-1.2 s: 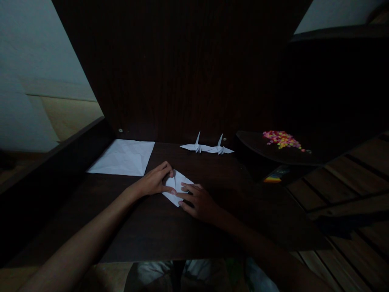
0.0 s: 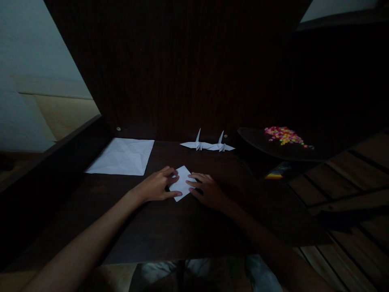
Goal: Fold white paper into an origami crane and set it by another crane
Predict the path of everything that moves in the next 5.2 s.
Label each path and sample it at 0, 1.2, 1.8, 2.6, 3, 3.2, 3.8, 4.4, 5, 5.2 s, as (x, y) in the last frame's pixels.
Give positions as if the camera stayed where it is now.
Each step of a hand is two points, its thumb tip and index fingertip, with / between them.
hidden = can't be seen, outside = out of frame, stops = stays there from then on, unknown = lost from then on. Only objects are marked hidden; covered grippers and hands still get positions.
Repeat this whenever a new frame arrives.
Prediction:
white folded origami paper: (181, 183) (185, 182) (185, 182) (188, 184) (188, 187) stops
left hand: (180, 195)/(182, 181) (181, 195)/(186, 190) (183, 193)/(185, 190) (179, 192)/(191, 190) (181, 191)/(190, 190) (183, 189)/(191, 187) (183, 186)/(186, 181) (184, 186)/(183, 185) stops
right hand: (191, 190)/(185, 183) (200, 184)/(190, 183) (199, 183)/(192, 185) (196, 183)/(192, 175) (194, 185)/(189, 176) (194, 185)/(189, 175) (192, 186)/(190, 179) (193, 185)/(189, 178) (192, 189)/(190, 185) (189, 196)/(189, 188)

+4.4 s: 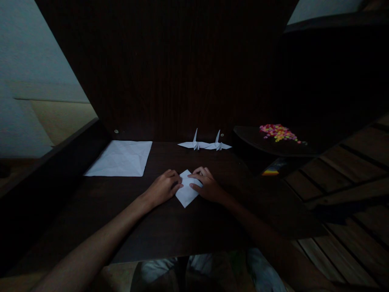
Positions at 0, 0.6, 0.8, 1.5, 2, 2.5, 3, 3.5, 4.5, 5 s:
white folded origami paper: (187, 188) (186, 189) (185, 188) (188, 186) (194, 191) (191, 181) (189, 176) (188, 182) stops
left hand: (182, 185)/(182, 185) (181, 185)/(181, 185) (181, 184)/(179, 185) (180, 179)/(180, 181) (187, 186)/(188, 181) (184, 181)/(183, 175) (178, 171)/(177, 170) (181, 179)/(179, 170) (178, 170)/(179, 169) (176, 168)/(178, 166)
right hand: (191, 185)/(187, 178) (191, 188)/(189, 184) (188, 195)/(187, 187) (194, 193)/(188, 175) (198, 176)/(196, 172) (201, 175)/(201, 159) (199, 170)/(198, 172) (196, 175)/(196, 170) (200, 175)/(198, 177) (197, 178)/(198, 177)

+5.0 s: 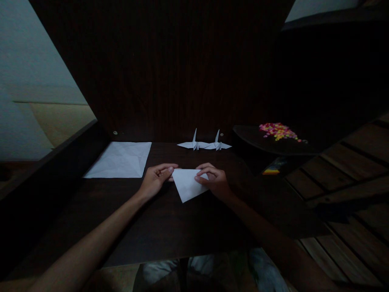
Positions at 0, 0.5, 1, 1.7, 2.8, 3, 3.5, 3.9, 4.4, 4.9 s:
white folded origami paper: (189, 183) (189, 183) (191, 181) (188, 181) (189, 179) (189, 179) (190, 181) (186, 173) (176, 164) (173, 162)
left hand: (176, 168)/(178, 167) (178, 174)/(177, 168) (179, 173)/(179, 172) (181, 183)/(181, 180) (188, 188)/(188, 189) (190, 191)/(185, 188) (192, 194)/(187, 184) (191, 188)/(189, 182) (187, 182)/(183, 168) (186, 180)/(182, 168)
right hand: (196, 179)/(198, 178) (197, 178)/(199, 177) (200, 172)/(201, 163) (206, 173)/(199, 165) (196, 176)/(197, 178) (196, 175)/(197, 175) (198, 176)/(198, 175) (195, 176)/(198, 168) (191, 184)/(191, 187) (190, 185)/(189, 180)

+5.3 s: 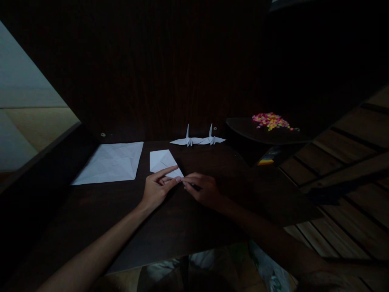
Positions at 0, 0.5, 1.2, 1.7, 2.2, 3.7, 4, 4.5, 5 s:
left hand: (181, 180)/(178, 168) (182, 182)/(179, 172) (183, 182)/(177, 167) (182, 181)/(180, 167) (181, 182)/(179, 167) (182, 178)/(180, 169) (181, 176)/(177, 167) (178, 174)/(174, 162) (179, 175)/(169, 163)
right hand: (186, 184)/(181, 181) (188, 178)/(188, 184) (184, 181)/(186, 186) (185, 178)/(186, 178) (185, 181)/(186, 181) (181, 186)/(183, 188) (183, 180)/(183, 189) (180, 184)/(183, 193) (179, 186)/(182, 194)

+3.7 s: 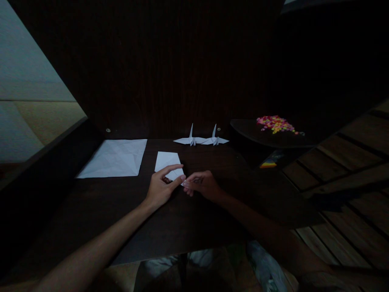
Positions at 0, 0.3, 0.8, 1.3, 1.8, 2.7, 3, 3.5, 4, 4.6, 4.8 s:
white folded origami paper: (170, 165) (168, 164) (169, 166) (170, 167) (172, 167) (180, 165) (183, 167) (185, 170) (189, 174) (188, 173) (187, 171)
left hand: (185, 177)/(183, 167) (184, 174)/(180, 165) (181, 172)/(177, 160) (183, 173)/(172, 161) (184, 174)/(174, 161) (188, 178)/(169, 154) (189, 181)/(174, 157) (194, 184)/(192, 178) (195, 187)/(192, 190) (190, 180)/(189, 181) (188, 178)/(180, 161)
right hand: (184, 184)/(186, 186) (186, 178)/(185, 188) (183, 182)/(185, 191) (182, 184)/(184, 193) (183, 183)/(186, 190) (186, 177)/(191, 187) (191, 173)/(193, 185) (191, 174)/(197, 185) (197, 169)/(202, 183) (191, 172)/(193, 179) (190, 172)/(194, 178)

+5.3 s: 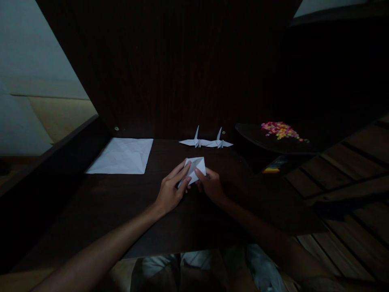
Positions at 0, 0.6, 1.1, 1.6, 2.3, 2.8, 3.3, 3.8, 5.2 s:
white folded origami paper: (194, 170) (192, 169) (194, 169) (192, 170) (190, 181) (193, 186) (192, 185) (192, 185) (188, 173)
left hand: (190, 179)/(191, 163) (192, 180)/(195, 170) (190, 178)/(182, 157) (191, 177)/(190, 173) (189, 175)/(187, 174) (189, 178)/(189, 170) (189, 177)/(187, 164) (190, 177)/(191, 178) (184, 168)/(182, 169)
right hand: (196, 170)/(196, 177) (200, 168)/(203, 173) (198, 171)/(206, 165) (196, 173)/(204, 165) (195, 176)/(196, 176) (198, 175)/(193, 174) (195, 176)/(195, 172) (192, 183)/(195, 182) (191, 188)/(192, 183)

